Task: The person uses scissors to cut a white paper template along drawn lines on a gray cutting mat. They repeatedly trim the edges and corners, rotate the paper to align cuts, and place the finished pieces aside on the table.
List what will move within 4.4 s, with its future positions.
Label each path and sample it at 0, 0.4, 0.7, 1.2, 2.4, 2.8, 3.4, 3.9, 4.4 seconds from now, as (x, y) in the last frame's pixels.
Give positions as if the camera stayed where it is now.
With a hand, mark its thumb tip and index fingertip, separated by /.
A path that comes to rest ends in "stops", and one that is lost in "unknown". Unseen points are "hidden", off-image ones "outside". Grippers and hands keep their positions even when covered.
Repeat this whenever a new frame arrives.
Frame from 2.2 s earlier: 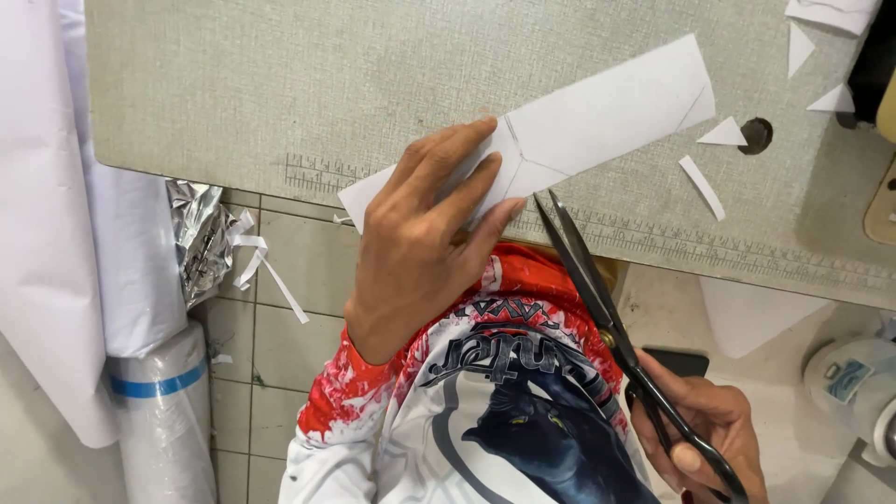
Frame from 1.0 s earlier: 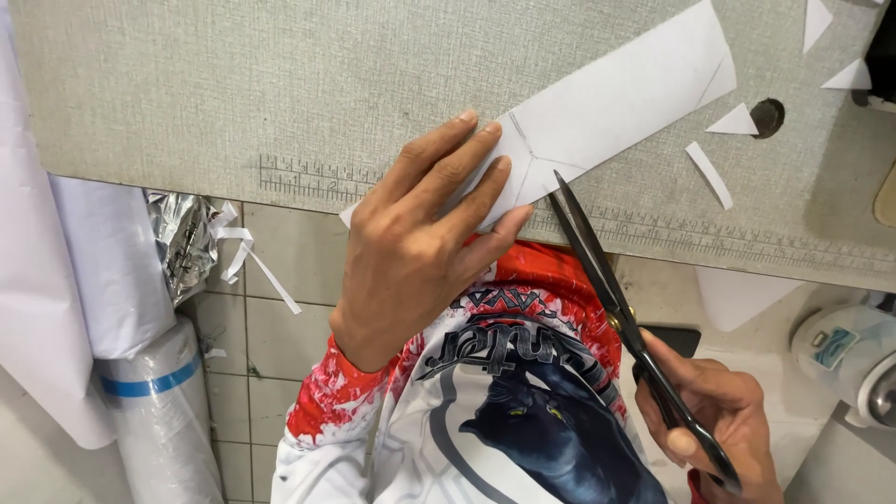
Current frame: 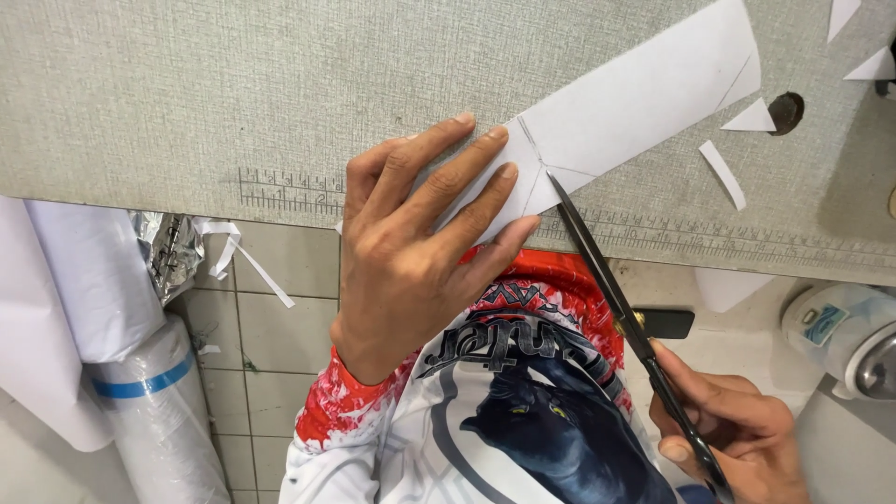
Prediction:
black tailor scissors: (634, 330) (637, 326) (637, 326) (633, 332) (625, 320) (621, 317) (624, 312) (620, 305) (620, 296)
right hand: (659, 448)/(665, 339) (682, 440)/(662, 338) (674, 440)/(665, 336) (664, 448)/(663, 343) (663, 435)/(657, 335) (657, 437)/(653, 334) (657, 434)/(660, 331) (650, 428)/(655, 321) (645, 416)/(649, 312)

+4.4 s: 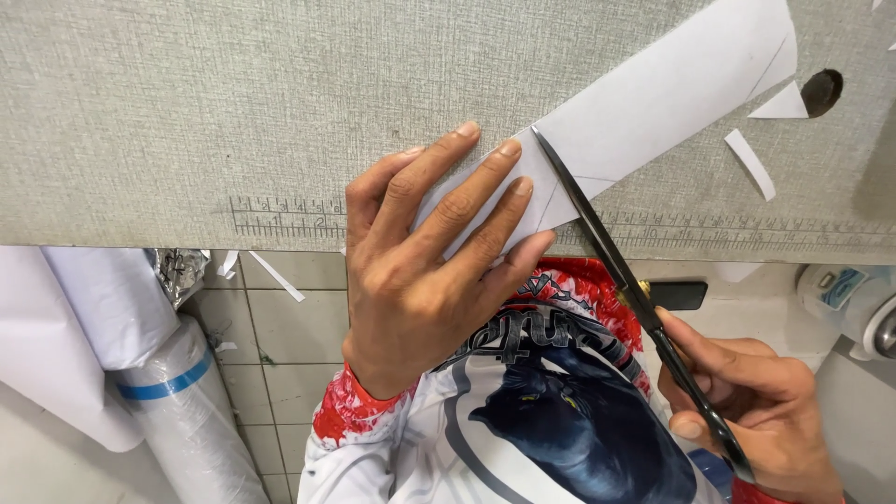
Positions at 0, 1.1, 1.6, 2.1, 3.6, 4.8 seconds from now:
black tailor scissors: (637, 297) (648, 309) (762, 286) (775, 362) (737, 346) (725, 337)
white paper template: (588, 132) (705, 113) (746, 174) (756, 226) (726, 232) (733, 225)
white paper piece with clipped corner: hidden (434, 160) (381, 161) stops
left hand: (556, 220)/(526, 194) (505, 189)/(526, 164) (655, 249)/(690, 236) (762, 258)/(733, 178) (726, 274)/(704, 203) (729, 267)/(704, 203)
right hand: (669, 422)/(669, 311) (649, 389)/(667, 309) (713, 374)/(775, 315) (806, 472)/(797, 375) (768, 460)/(760, 367) (738, 451)/(747, 358)

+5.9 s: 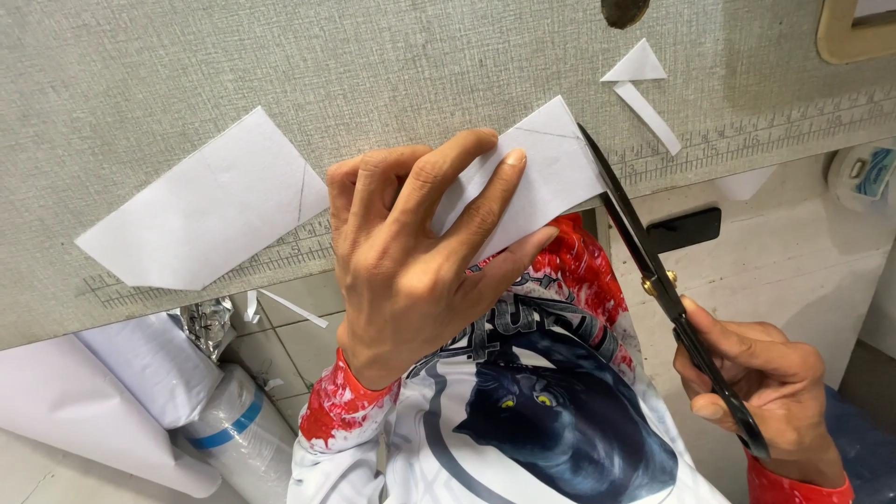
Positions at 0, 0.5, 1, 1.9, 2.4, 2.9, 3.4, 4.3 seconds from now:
black tailor scissors: (662, 284) (661, 285) (665, 286) (662, 278) (712, 281) (676, 292) stops
white paper template: (515, 183) (515, 182) (517, 181) (517, 182) (485, 172) stops
left hand: (565, 221)/(514, 164) (565, 225)/(515, 164) (564, 224)/(516, 164) (568, 225)/(517, 164) (509, 197)/(535, 166) (536, 224)/(529, 194) stops
right hand: (692, 408)/(694, 301) (690, 409)/(692, 301) (690, 406)/(696, 300) (692, 400)/(697, 296) (753, 399)/(738, 295) (739, 407)/(709, 308) (732, 401)/(704, 300) (721, 404)/(705, 298)

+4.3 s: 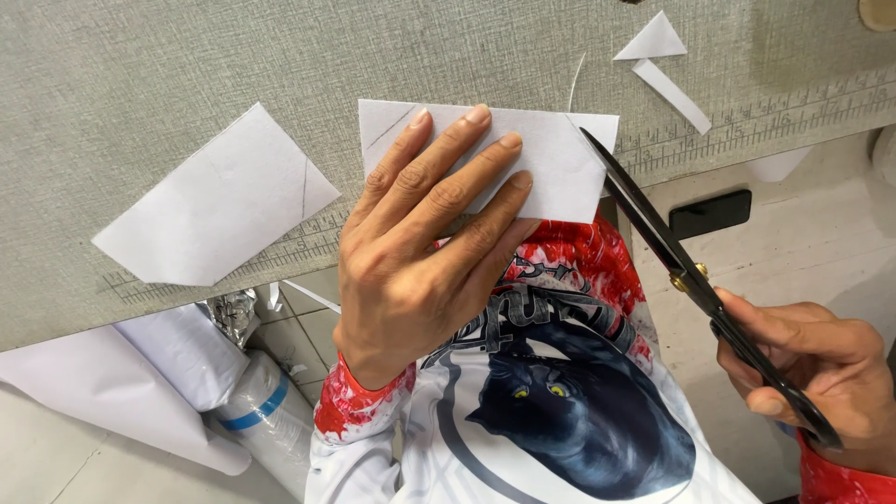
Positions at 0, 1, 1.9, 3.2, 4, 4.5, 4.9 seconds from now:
black tailor scissors: (693, 279) (690, 277) (689, 274) (690, 275) (694, 279) (748, 228) (750, 236)
white paper template: (489, 160) (486, 161) (486, 160) (484, 161) (486, 165) (465, 163) (407, 131)
triangular paper scrap: (654, 39) (654, 39) (654, 39) (654, 39) (654, 39) (685, 7) outside
left hand: (535, 218)/(528, 188) (532, 219)/(521, 194) (535, 219)/(525, 189) (532, 217)/(520, 189) (530, 224)/(522, 198) (537, 223)/(519, 210) (493, 213)/(461, 152)
right hand: (742, 400)/(727, 290) (754, 395)/(719, 291) (733, 400)/(724, 285) (729, 403)/(725, 285) (734, 407)/(728, 289) (767, 356)/(779, 245) (783, 368)/(782, 252)

